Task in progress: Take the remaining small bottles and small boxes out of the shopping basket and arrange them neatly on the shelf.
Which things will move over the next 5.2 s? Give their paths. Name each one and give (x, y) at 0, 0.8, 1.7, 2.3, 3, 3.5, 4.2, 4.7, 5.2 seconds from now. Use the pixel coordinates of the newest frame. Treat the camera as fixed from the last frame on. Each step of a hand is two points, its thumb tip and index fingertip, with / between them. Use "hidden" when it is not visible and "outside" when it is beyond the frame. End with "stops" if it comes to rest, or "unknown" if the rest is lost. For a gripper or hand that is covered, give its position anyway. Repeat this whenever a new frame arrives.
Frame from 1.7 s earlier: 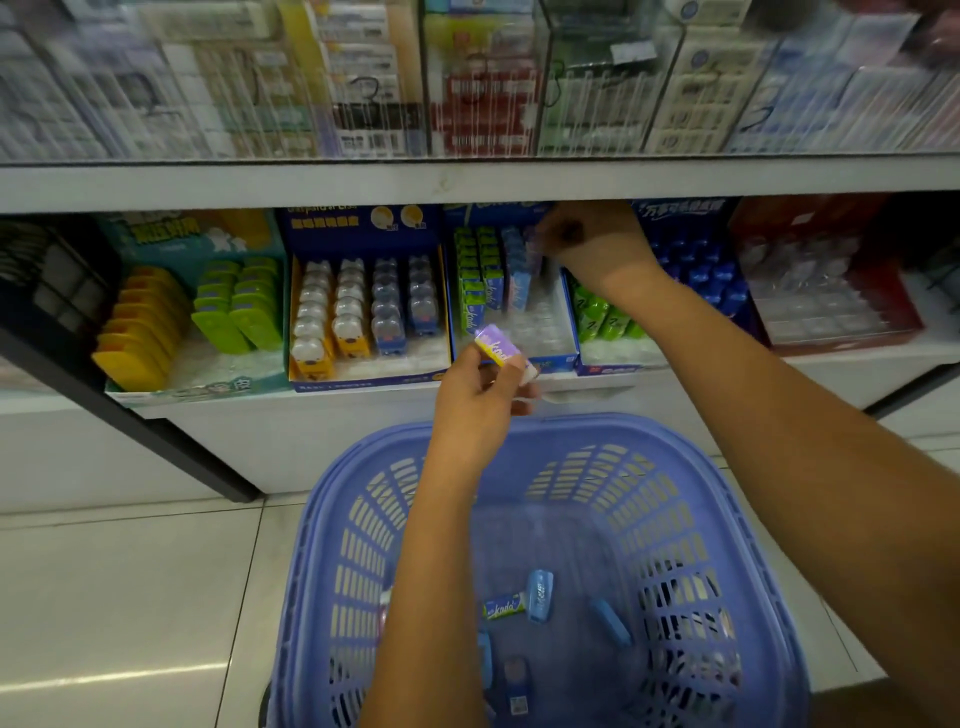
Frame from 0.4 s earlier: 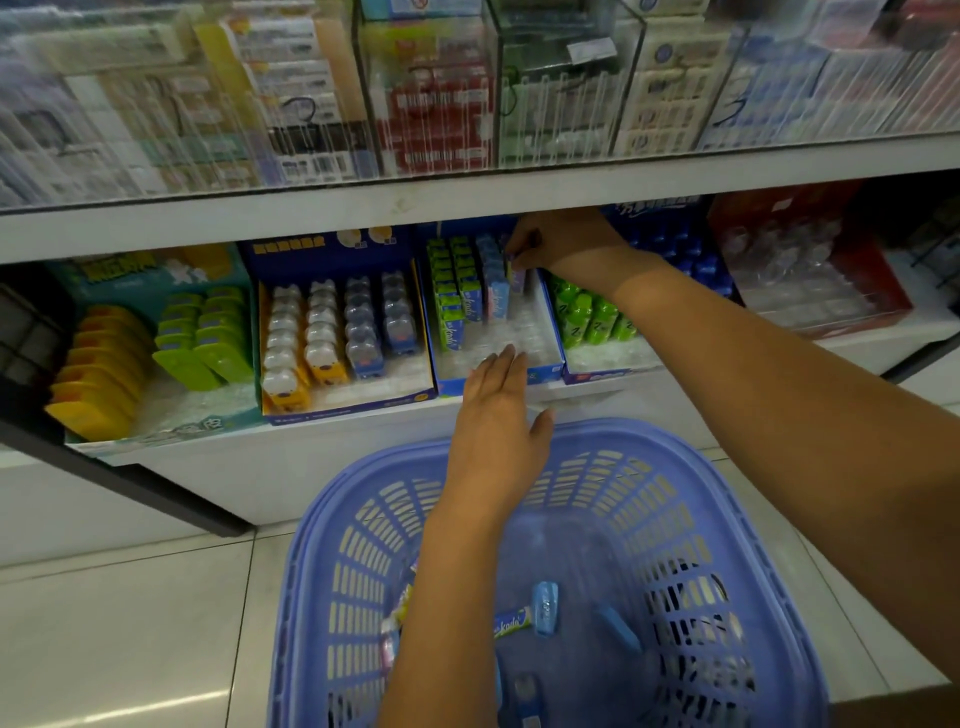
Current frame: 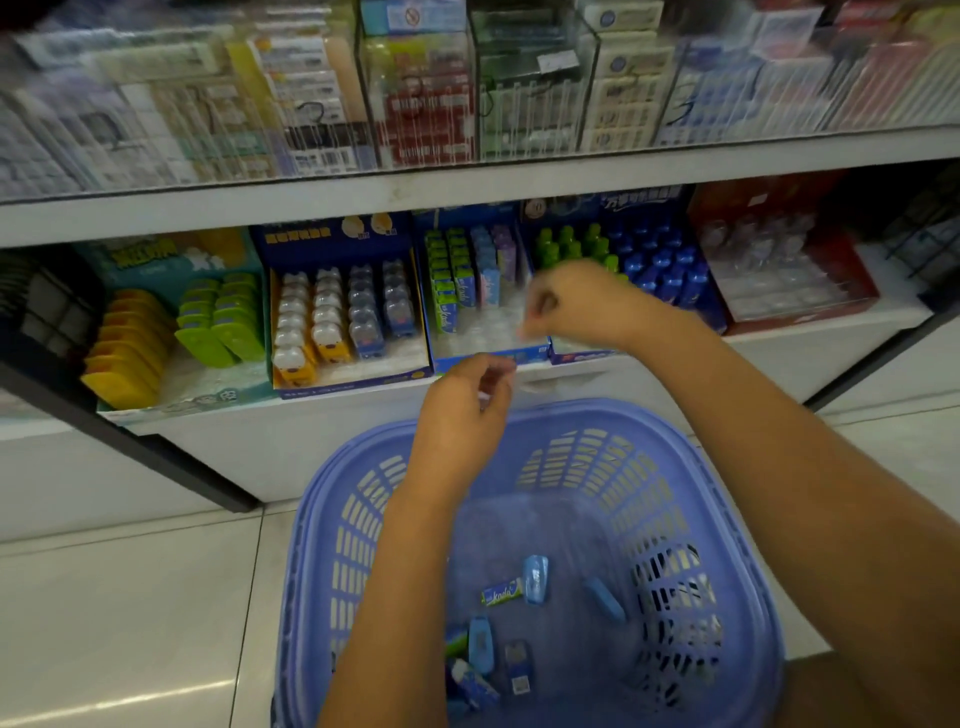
light blue plastic case: (535, 578) (544, 573) (420, 406) (165, 430) (126, 427) (143, 416) (97, 382) (155, 317) (168, 320)
light blue plastic case: (605, 599) (583, 571) (515, 409) (181, 289) (173, 304) (176, 309) (166, 298) stops
left hand: (506, 374)/(514, 364) (544, 578)/(520, 542) (437, 387)/(458, 416) (174, 404)/(197, 399) (170, 410)/(160, 399) (166, 402)/(155, 385) (125, 382)/(101, 369) (185, 406)/(173, 380) (183, 406)/(173, 382)
right hand: (518, 330)/(529, 327) (587, 567)/(570, 546) (523, 394)/(512, 374) (195, 277)/(203, 251) (173, 287)/(181, 274) (156, 289)/(184, 286) (102, 361)/(83, 359) (142, 313)/(149, 296) (148, 304)/(174, 296)

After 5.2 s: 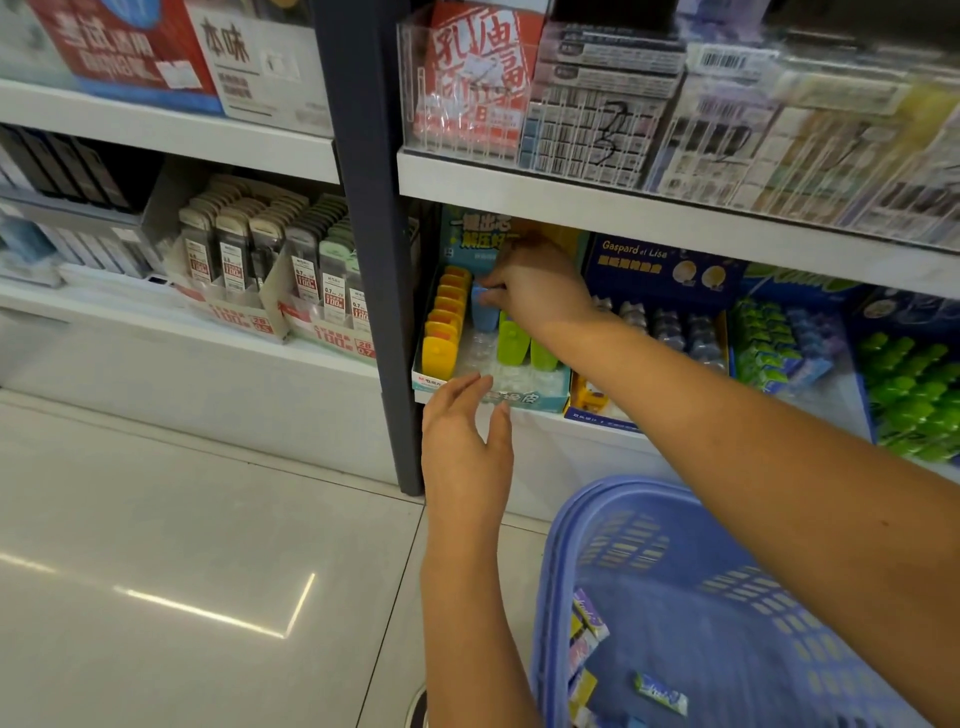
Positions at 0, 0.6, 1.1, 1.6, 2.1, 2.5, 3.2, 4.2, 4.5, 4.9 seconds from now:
light blue plastic case: outside outside outside outside (684, 680) (724, 615) (684, 493) (616, 415) (538, 365) (489, 298)
dark blue small bottle with clear cap: outside outside outside outside outside (790, 649) (776, 382) (724, 388) (711, 390) (711, 390)
left hand: (500, 397)/(487, 368) (504, 400)/(486, 367) (601, 429)/(611, 454) outside/(626, 717) (632, 704)/(611, 691) (738, 595)/(744, 600) (670, 447)/(698, 473) (616, 417)/(610, 418) (540, 360)/(566, 366) (539, 403)/(517, 370)
right hand: (478, 287)/(490, 285) (501, 307)/(489, 278) (643, 441)/(653, 459) outside/(665, 725) outside (780, 621)/(773, 631) (748, 387)/(751, 368) (657, 449)/(635, 381) (555, 394)/(535, 357) (492, 296)/(490, 269)

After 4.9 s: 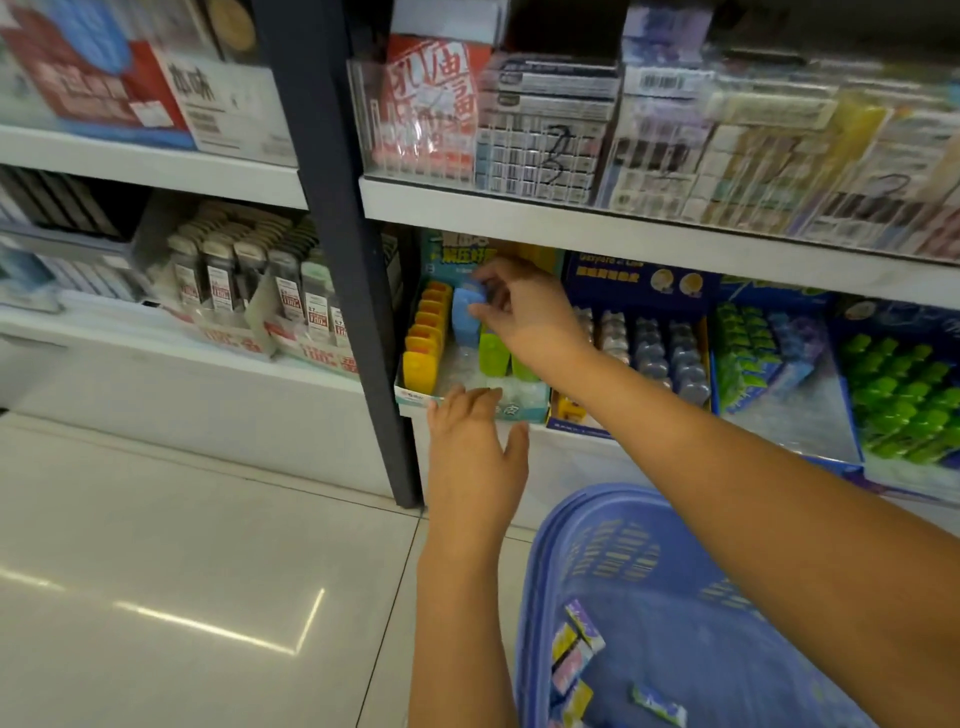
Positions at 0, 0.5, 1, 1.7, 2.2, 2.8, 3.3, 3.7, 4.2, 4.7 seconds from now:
light blue plastic case: (468, 312) (461, 327) (458, 328) (465, 334) stops
green and blue small box: (658, 704) (658, 704) (658, 704) (658, 704) (662, 688) (767, 584) (790, 367) (753, 374) stops
purple and yellow small box: (583, 624) (583, 624) (583, 624) (583, 624) (621, 605) (676, 577) (726, 475) (723, 466) (755, 456) (870, 363)
left hand: (518, 414)/(498, 382) (510, 411)/(499, 385) (510, 410)/(500, 382) (636, 571)/(627, 594) (598, 623)/(560, 594) (675, 575)/(702, 600) (737, 470)/(751, 475) (736, 460)/(747, 460) (755, 457)/(785, 456) (831, 487)/(789, 415)
right hand: (471, 310)/(469, 284) (476, 311)/(475, 290) (469, 320)/(468, 304) (681, 663)/(669, 665) (671, 692)/(677, 679) (770, 599)/(762, 561) (809, 374)/(816, 347) (775, 377)/(778, 354) (788, 368)/(789, 381) (901, 354)/(896, 345)

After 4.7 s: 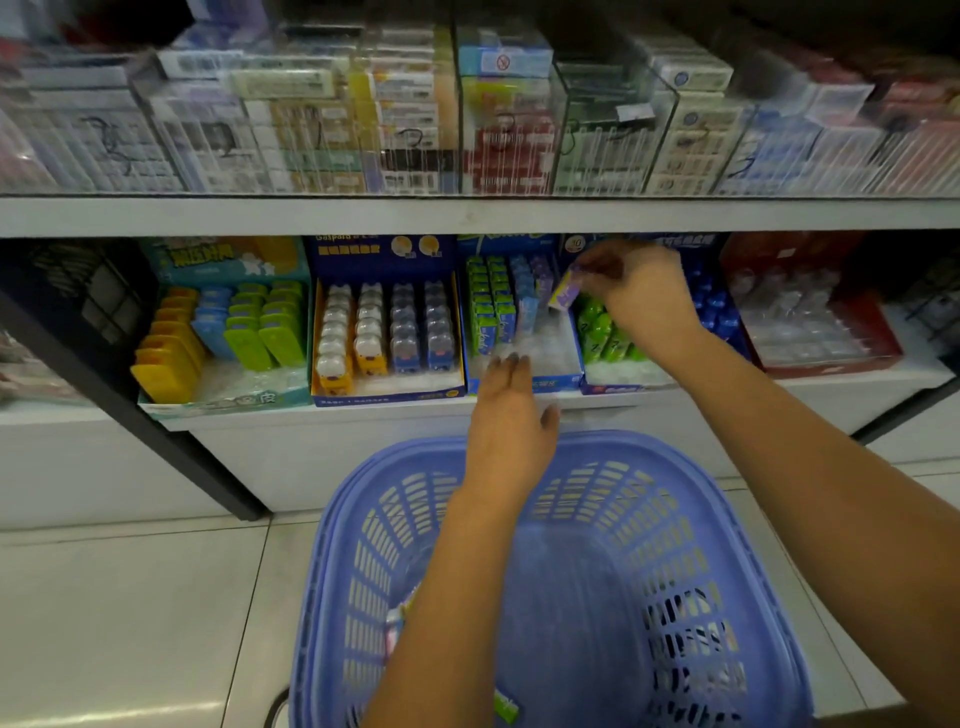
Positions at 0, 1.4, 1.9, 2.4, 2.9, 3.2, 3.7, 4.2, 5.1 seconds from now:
green and blue small box: (506, 706) (506, 706) (487, 680) (546, 541) (524, 325) (511, 328) (507, 336) (508, 335) hidden
green and blue small box: (468, 667) (468, 667) (481, 594) (496, 514) (444, 414) (465, 412) (470, 393) (478, 395) (493, 330)
purple and yellow small box: (567, 287) (545, 298) stops
left hand: (552, 397)/(519, 345) (468, 594)/(467, 587) (463, 645)/(459, 633) (503, 526)/(494, 531) (432, 391)/(473, 412) (452, 402)/(486, 413) (474, 391)/(475, 384) (484, 395)/(469, 376) (489, 409)/(485, 366)
right hand: (579, 275)/(578, 268) (516, 653)/(520, 626) (503, 694)/(504, 659) (547, 525)/(561, 542) (526, 318)/(543, 304) (512, 323)/(516, 309) (525, 323)/(513, 303) (533, 336)/(521, 315) (496, 323)/(493, 304)

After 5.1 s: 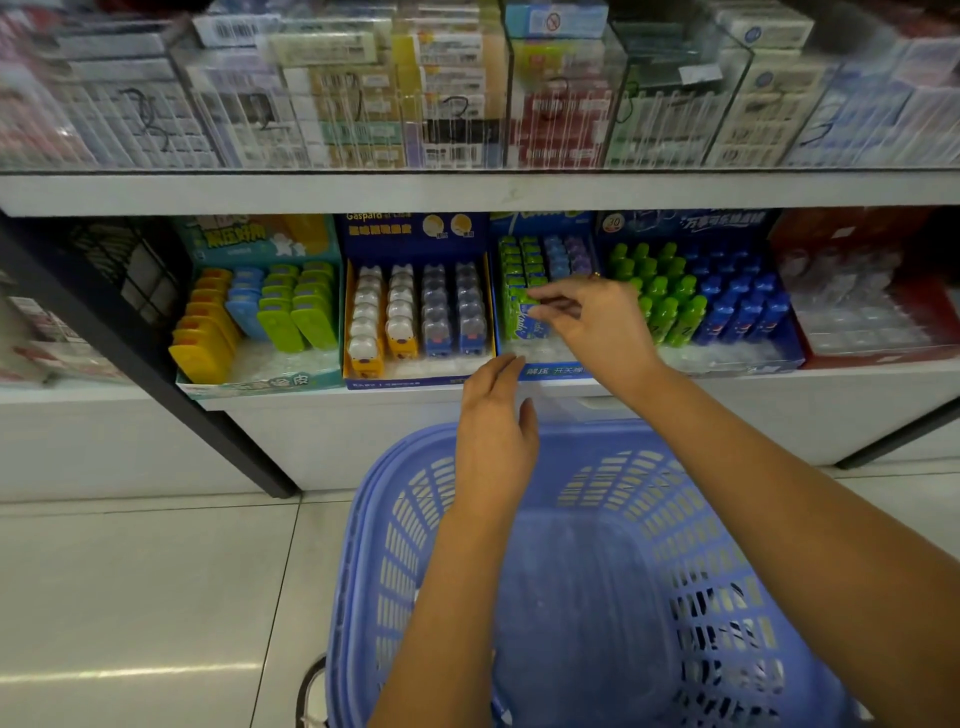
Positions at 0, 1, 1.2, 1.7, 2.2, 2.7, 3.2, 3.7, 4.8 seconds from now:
purple and yellow small box: (475, 660) (475, 660) (474, 655) (563, 555) (618, 442) (603, 285) (585, 293) (579, 299) (579, 299)
purple and yellow small box: hidden (453, 626) (453, 626) (494, 562) (548, 476) (554, 401) (544, 391) (558, 368) (591, 303)
left hand: (523, 394)/(519, 350) (442, 592)/(435, 569) (443, 573)/(436, 566) (467, 599)/(458, 585) (548, 452)/(568, 464) (557, 388)/(566, 393) (552, 391)/(560, 382) (565, 377)/(559, 360) (580, 395)/(570, 347)
right hand: (531, 305)/(528, 286) (492, 653)/(489, 631) (464, 655)/(490, 656) (570, 562)/(563, 555) (629, 431)/(622, 429) (613, 275)/(604, 252) (589, 286)/(586, 265) (586, 291)/(583, 288) (602, 286)/(604, 279)

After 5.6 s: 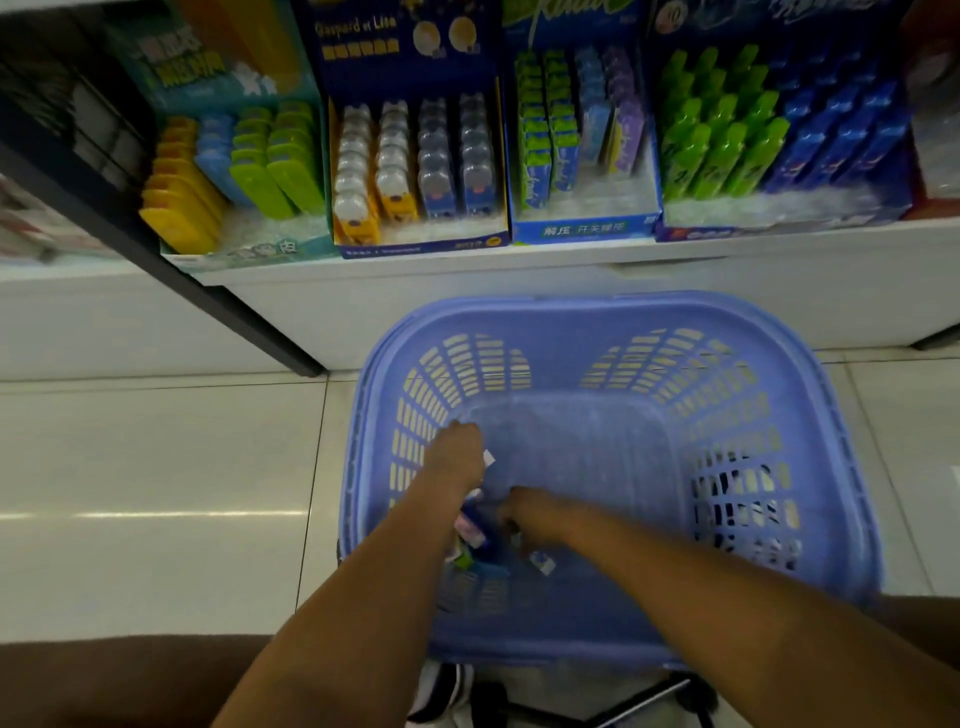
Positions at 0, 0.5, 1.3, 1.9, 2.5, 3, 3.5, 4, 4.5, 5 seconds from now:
green and blue small box: (533, 552) (555, 546) (636, 212) (566, 163) (567, 178) stops
pink and blue small box: (483, 461) (489, 452) (517, 367) (512, 265) (570, 209) (600, 133) (593, 148) stops
pink and blue small box: (470, 530) (470, 530) (470, 530) (470, 530) (470, 530) (470, 530) (470, 530) (470, 530) (465, 525) (566, 455)
left hand: (473, 454)/(469, 434) (478, 458)/(477, 444) (511, 362)/(525, 370) (495, 258)/(503, 253) (551, 223)/(552, 206) (590, 279)/(567, 199) (590, 281)/(572, 200) (473, 423)/(471, 416) (456, 465)/(451, 458) (467, 466)/(457, 458)
right hand: (522, 541)/(511, 528) (551, 555)/(554, 536) (631, 207)/(650, 195) (570, 159)/(578, 134) (584, 209)/(587, 188) (603, 121)/(608, 101) (604, 119)/(607, 117) (536, 447)/(525, 426) (461, 522)/(478, 518) (556, 469)/(552, 460)

